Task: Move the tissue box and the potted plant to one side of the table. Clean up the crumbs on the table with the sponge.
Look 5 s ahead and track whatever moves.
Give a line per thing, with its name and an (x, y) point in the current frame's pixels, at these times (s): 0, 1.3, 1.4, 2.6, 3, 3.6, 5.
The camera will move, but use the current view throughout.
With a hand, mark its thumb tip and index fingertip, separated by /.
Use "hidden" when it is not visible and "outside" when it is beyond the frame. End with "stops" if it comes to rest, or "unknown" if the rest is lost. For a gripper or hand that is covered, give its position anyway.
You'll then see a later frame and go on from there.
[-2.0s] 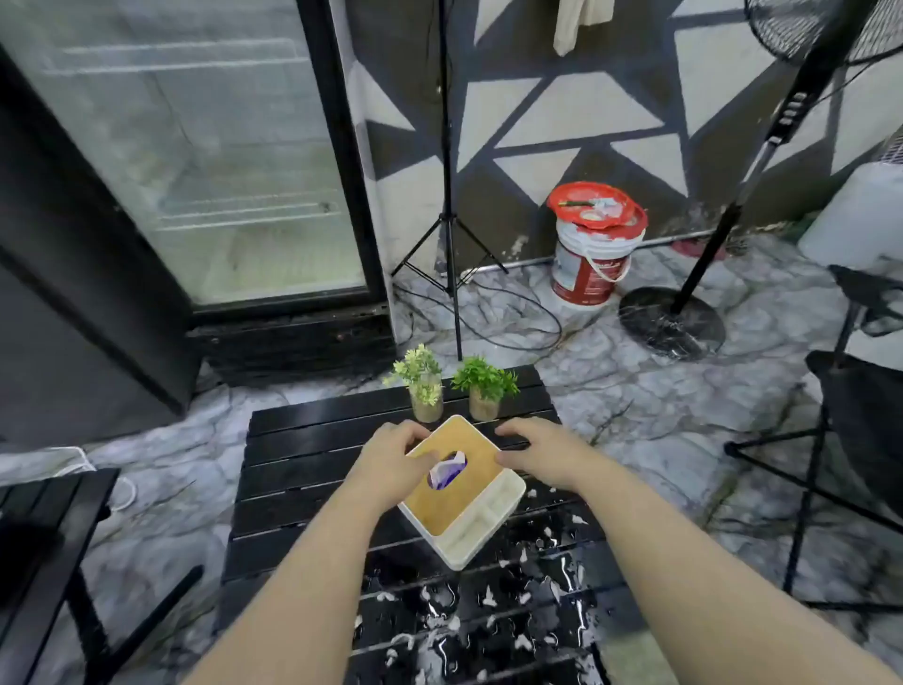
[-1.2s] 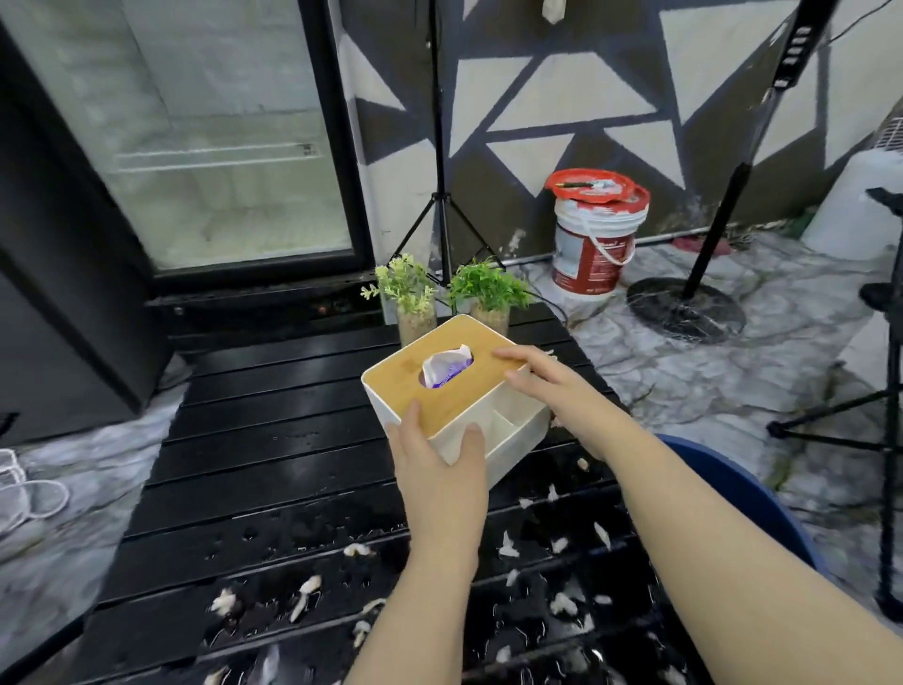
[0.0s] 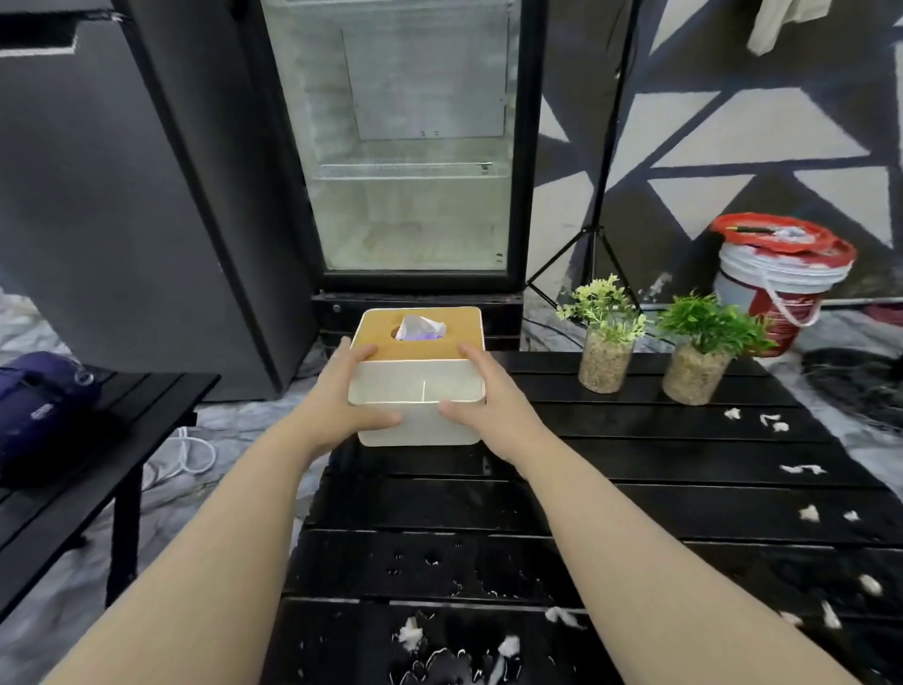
potted plant with pale yellow-green leaves: (605, 336) (551, 344) (534, 345) (523, 353) stops
potted plant with dark green leaves: (703, 347) (642, 332) (602, 341) (580, 357) stops
pale crumbs: (677, 593) (677, 593) (677, 593) (677, 593) (677, 593) (677, 593) outside
left hand: (403, 414)/(382, 346) (584, 368)/(533, 342) (568, 371)/(518, 346) outside outside outside outside
right hand: (436, 403)/(457, 343) (613, 359)/(640, 344) (579, 372)/(601, 349) outside outside outside outside

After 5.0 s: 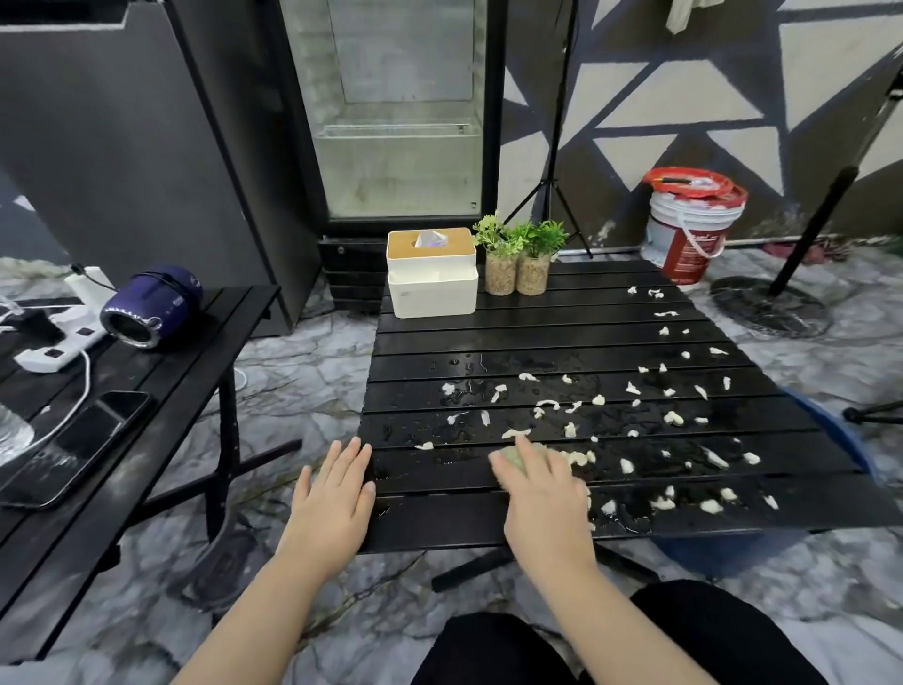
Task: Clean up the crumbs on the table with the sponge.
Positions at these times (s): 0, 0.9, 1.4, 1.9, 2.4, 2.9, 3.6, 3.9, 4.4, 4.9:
green sponge: (525, 459) (438, 418) (443, 354) (515, 357) (532, 361) (491, 333) (537, 326) (554, 337) (584, 461) (574, 473)
pale crumbs: (621, 424) (620, 423) (629, 418) (651, 420) (667, 418) (645, 406) (649, 412) (654, 424) (684, 413) (699, 413)
left hand: (366, 473)/(364, 434) (379, 434)/(377, 400) (389, 397)/(384, 369) (391, 398)/(386, 368) (393, 396)/(388, 368) (406, 369)/(400, 344) (405, 370)/(401, 346) (431, 408)/(426, 379) (508, 462)/(488, 428) (502, 467)/(487, 430)
right hand: (521, 526)/(495, 472) (426, 456)/(424, 429) (445, 366)/(434, 343) (500, 376)/(489, 345) (535, 375)/(523, 347) (488, 347)/(483, 326) (539, 341)/(522, 323) (553, 361)/(537, 335) (601, 513)/(563, 479) (588, 519)/(561, 478)

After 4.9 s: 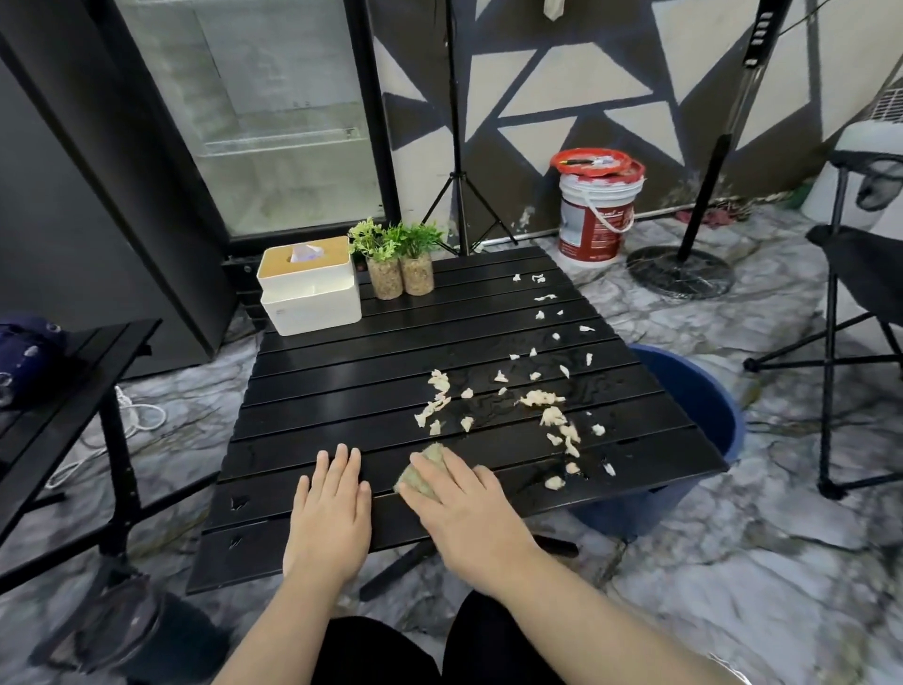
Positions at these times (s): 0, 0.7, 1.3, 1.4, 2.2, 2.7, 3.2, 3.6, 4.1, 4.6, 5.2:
green sponge: (425, 472) (389, 426) (415, 405) (451, 388) (481, 329) (466, 340) (515, 470) (556, 399) (532, 403) (555, 394) (494, 421)
pale crumbs: (522, 398) (520, 389) (530, 384) (536, 388) (549, 369) (547, 382) (553, 391) (538, 369) (557, 370) (537, 368) (554, 376)
left hand: (358, 477)/(348, 441) (355, 422)/(348, 393) (356, 420)/(348, 390) (355, 422)/(349, 392) (363, 387)/(357, 361) (365, 387)/(358, 364) (447, 441)/(438, 410) (467, 455)/(452, 418) stops
right hand: (441, 515)/(411, 480) (391, 477)/(365, 440) (412, 444)/(398, 418) (452, 418)/(438, 391) (475, 347)/(455, 321) (474, 357)/(451, 333) (521, 510)/(496, 478) (570, 397)/(538, 378) (527, 435)/(512, 427) (566, 377)/(542, 372) (503, 447)/(484, 428)

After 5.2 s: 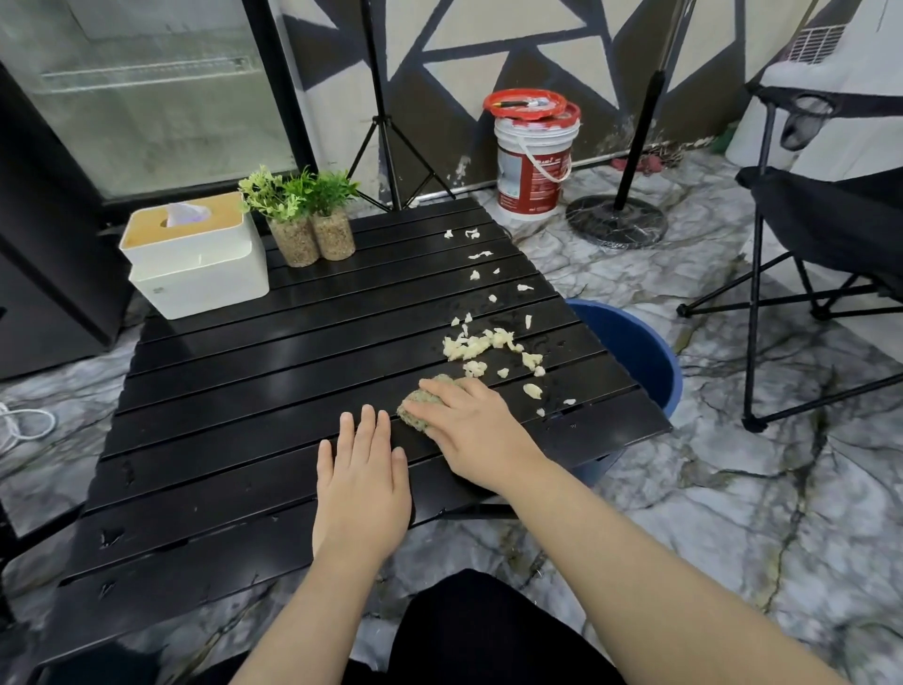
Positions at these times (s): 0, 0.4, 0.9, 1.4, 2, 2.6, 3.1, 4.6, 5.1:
green sponge: (426, 403) (522, 445) (519, 342) (534, 379) (478, 347) (482, 336) (443, 310) (448, 224) (477, 236)
pale crumbs: (488, 346) (493, 341) (491, 333) (496, 335) (502, 315) (511, 310) (522, 312) (504, 336) (507, 330)
left hand: (392, 443)/(375, 402) (413, 396)/(392, 363) (423, 374)/(404, 344) (424, 375)/(407, 344) (394, 335)/(383, 308) (380, 318)/(373, 296) (368, 318)/(361, 295) (417, 299)/(406, 275) (417, 298)/(406, 275)
right hand: (437, 431)/(414, 411) (536, 442)/(504, 424) (533, 349)/(508, 339) (547, 383)/(522, 376) (493, 354)/(469, 348) (483, 363)/(459, 336) (455, 317)/(432, 303) (445, 230)/(438, 218) (479, 236)/(465, 223)

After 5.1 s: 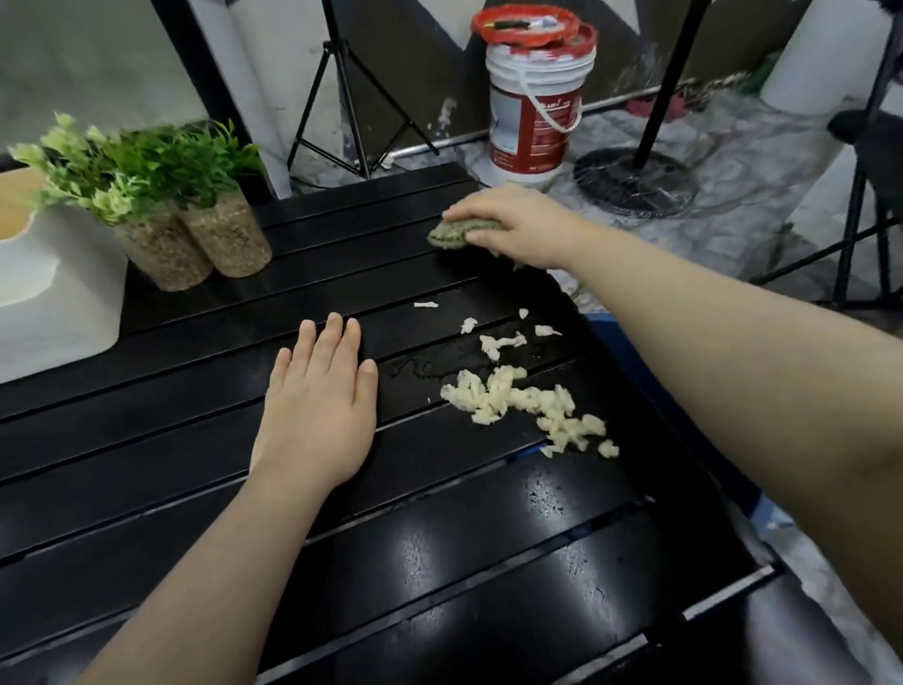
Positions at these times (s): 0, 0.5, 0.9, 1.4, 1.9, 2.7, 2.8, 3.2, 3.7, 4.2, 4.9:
green sponge: (464, 233) (500, 281) (492, 326) (445, 365) (477, 341) (535, 309) (453, 370) (416, 410) (554, 352) (550, 415) (558, 405)
pale crumbs: (515, 398) (524, 399) (522, 400) (527, 408) (529, 406) (543, 416) (542, 413) (539, 404) hidden hidden hidden
left hand: (363, 357)/(345, 310) (364, 357)/(346, 312) (366, 357)/(348, 312) (364, 357)/(347, 312) (361, 357)/(351, 316) (358, 415)/(345, 361) (307, 432)/(289, 380) (296, 453)/(278, 401) (471, 400)/(448, 350) stops
right hand: (469, 234)/(444, 212) (505, 280)/(475, 262) (510, 338)/(472, 324) (460, 371)/(427, 371) (495, 350)/(461, 343) (535, 330)/(503, 294) (478, 380)/(446, 339) (429, 460)/(402, 407) (572, 391)/(554, 345) (566, 424)/(542, 381) (564, 422)/(550, 370)

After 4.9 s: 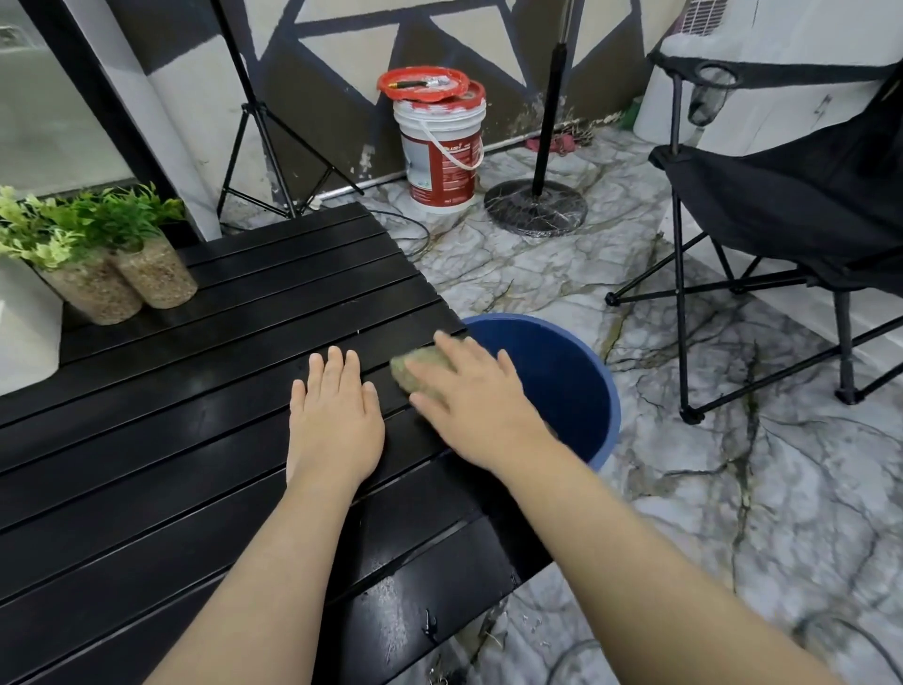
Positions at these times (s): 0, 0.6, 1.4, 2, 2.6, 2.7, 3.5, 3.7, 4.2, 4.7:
green sponge: (422, 370) (426, 369) (463, 487) (513, 441) (430, 480) (427, 463) (463, 321) (490, 278) (515, 340) (449, 501)
left hand: (363, 379)/(344, 344) (362, 379)/(344, 344) (397, 522)/(372, 463) (329, 542)/(311, 478) (169, 651)/(148, 572) (178, 632)/(159, 555) (384, 388)/(367, 353) (389, 387)/(370, 349) (347, 423)/(350, 373) (365, 524)/(350, 466)
right hand: (425, 381)/(415, 347) (426, 384)/(414, 352) (469, 532)/(449, 486) (508, 448)/(502, 412) (433, 506)/(426, 456) (431, 493)/(423, 443) (449, 344)/(447, 316) (493, 298)/(483, 268) (528, 321)/(510, 297) (460, 537)/(430, 495)

